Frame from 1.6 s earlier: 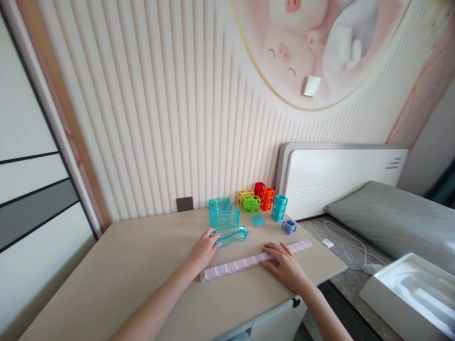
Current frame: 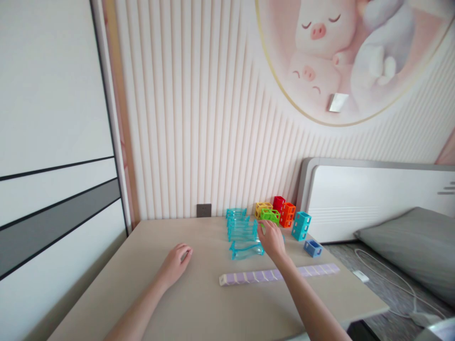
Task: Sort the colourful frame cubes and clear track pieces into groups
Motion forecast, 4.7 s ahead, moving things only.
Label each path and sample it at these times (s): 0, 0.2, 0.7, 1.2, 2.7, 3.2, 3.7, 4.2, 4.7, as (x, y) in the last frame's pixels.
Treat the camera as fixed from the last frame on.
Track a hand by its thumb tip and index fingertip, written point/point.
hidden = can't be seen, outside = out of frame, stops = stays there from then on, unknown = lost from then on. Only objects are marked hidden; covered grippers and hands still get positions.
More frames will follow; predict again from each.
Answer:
clear teal wavy track piece: (247, 252) (247, 252) (247, 252) (247, 252) (247, 252) (247, 252) (247, 252) (247, 252) (201, 258)
clear teal wavy track piece: (247, 247) (247, 247) (247, 247) (247, 247) (247, 247) (247, 247) (247, 247) (247, 247) (202, 253)
clear teal track piece: (242, 230) (242, 230) (242, 230) (242, 230) (242, 230) (242, 230) (242, 230) (232, 228) (201, 229)
clear teal track piece: (242, 225) (242, 225) (242, 225) (242, 225) (242, 225) (242, 225) (242, 225) (232, 223) (201, 224)
clear teal track piece: (242, 235) (242, 235) (242, 235) (242, 235) (242, 235) (242, 235) (242, 235) (233, 233) (202, 234)
left hand: (192, 250)/(193, 256) (193, 251)/(194, 257) (194, 251)/(194, 258) (193, 251)/(191, 260) (192, 257)/(187, 271) (188, 251)/(192, 243) (189, 253)/(192, 258) (189, 253)/(192, 256) (195, 265)/(198, 247)
right hand: (259, 224)/(257, 222) (264, 217)/(264, 209) (265, 218)/(264, 210) (228, 251)/(221, 251) (231, 257)/(224, 255) (228, 256)/(222, 246) (254, 230)/(258, 222) (242, 228)/(246, 223) (213, 229)/(211, 232)

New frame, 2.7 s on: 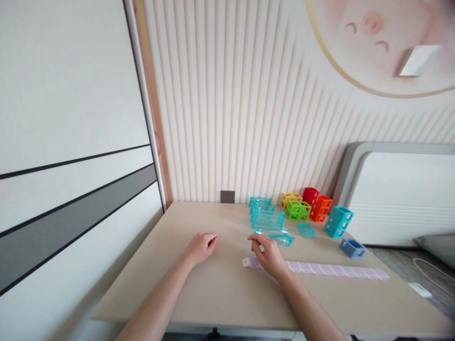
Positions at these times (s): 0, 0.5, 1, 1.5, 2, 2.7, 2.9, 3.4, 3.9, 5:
clear teal wavy track piece: (279, 241) (279, 241) (279, 241) (279, 241) (224, 240) (224, 238) (219, 242) stops
clear teal wavy track piece: (275, 235) (275, 235) (275, 235) (275, 235) (225, 235) (226, 225) (237, 212) (241, 219) (244, 221) (244, 221)
clear teal track piece: (267, 219) (267, 219) (267, 219) (256, 216) (225, 214) (220, 213) (220, 213) (220, 213) (219, 213) (215, 215)
clear teal track piece: (267, 214) (267, 214) (267, 214) (256, 211) (225, 209) (220, 209) (220, 209) (220, 209) (219, 208) (216, 211)
clear teal track piece: (267, 224) (267, 224) (267, 224) (257, 221) (226, 218) (220, 218) (220, 218) (220, 218) (218, 217) (218, 225)
left hand: (217, 238)/(212, 248) (214, 232)/(217, 225) (214, 233)/(217, 238) (214, 233)/(217, 236) (220, 245)/(222, 229) (208, 232)/(215, 219) (203, 233)/(210, 215) (204, 237)/(214, 226) (209, 230)/(213, 226) (208, 225)/(209, 213)
right hand: (255, 243)/(247, 240) (252, 241)/(246, 231) (281, 221)/(285, 213) (266, 217)/(271, 213) (236, 214)/(234, 217) (237, 227)/(233, 222) (245, 219)/(244, 213) (244, 221)/(247, 214) (224, 223)/(225, 211) (220, 219)/(220, 214)

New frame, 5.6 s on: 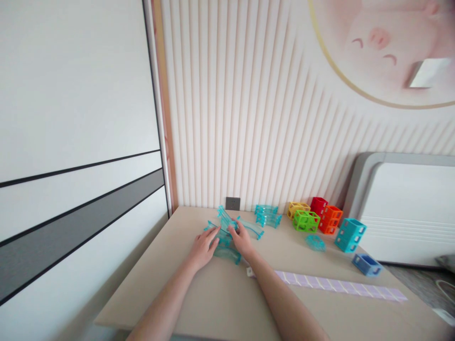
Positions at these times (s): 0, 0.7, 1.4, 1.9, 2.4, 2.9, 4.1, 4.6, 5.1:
clear teal track piece: (228, 220) (235, 224) (235, 229) (235, 229) (235, 229) (235, 229) (235, 229) (235, 229) hidden
clear teal curved track piece: (267, 210) (267, 210) (265, 211) (264, 220) (238, 215) (212, 224) (203, 220) stops
clear teal curved track piece: (268, 219) (268, 219) (268, 219) (268, 219) (268, 219) (268, 219) (253, 214) (233, 207) (213, 216)
left hand: (216, 239)/(220, 228) (211, 235)/(212, 232) (211, 235)/(207, 227) (212, 235)/(212, 232) (213, 235)/(212, 232) (213, 235)/(209, 230) (214, 237)/(214, 227) (212, 239)/(212, 227) (211, 237)/(210, 225)
right hand: (229, 225)/(230, 220) (242, 222)/(241, 219) (271, 220)/(273, 208) (270, 227)/(270, 217) (248, 216)/(248, 211) (230, 222)/(224, 205) (261, 219)/(261, 213) (238, 212)/(240, 210) (222, 220)/(224, 207)

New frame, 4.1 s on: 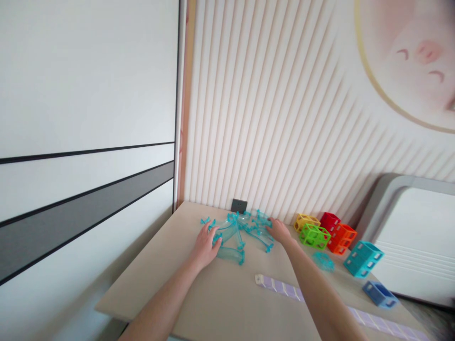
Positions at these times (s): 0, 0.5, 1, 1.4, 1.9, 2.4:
green frame cubes: (315, 236) (315, 236) (315, 236) (315, 236) (299, 231) (233, 233)
clear teal curved track piece: (262, 221) (243, 210) (220, 217) (213, 212) stops
left hand: (218, 238)/(219, 228) (216, 240)/(217, 227) (215, 237)/(215, 225) (218, 239)/(219, 231) (220, 238)/(222, 230) (226, 244)/(225, 224)
right hand: (267, 227)/(268, 220) (244, 216)/(246, 214) (228, 222)/(231, 208) (285, 224)/(289, 215) (295, 231)/(297, 227) (239, 247)/(243, 246)

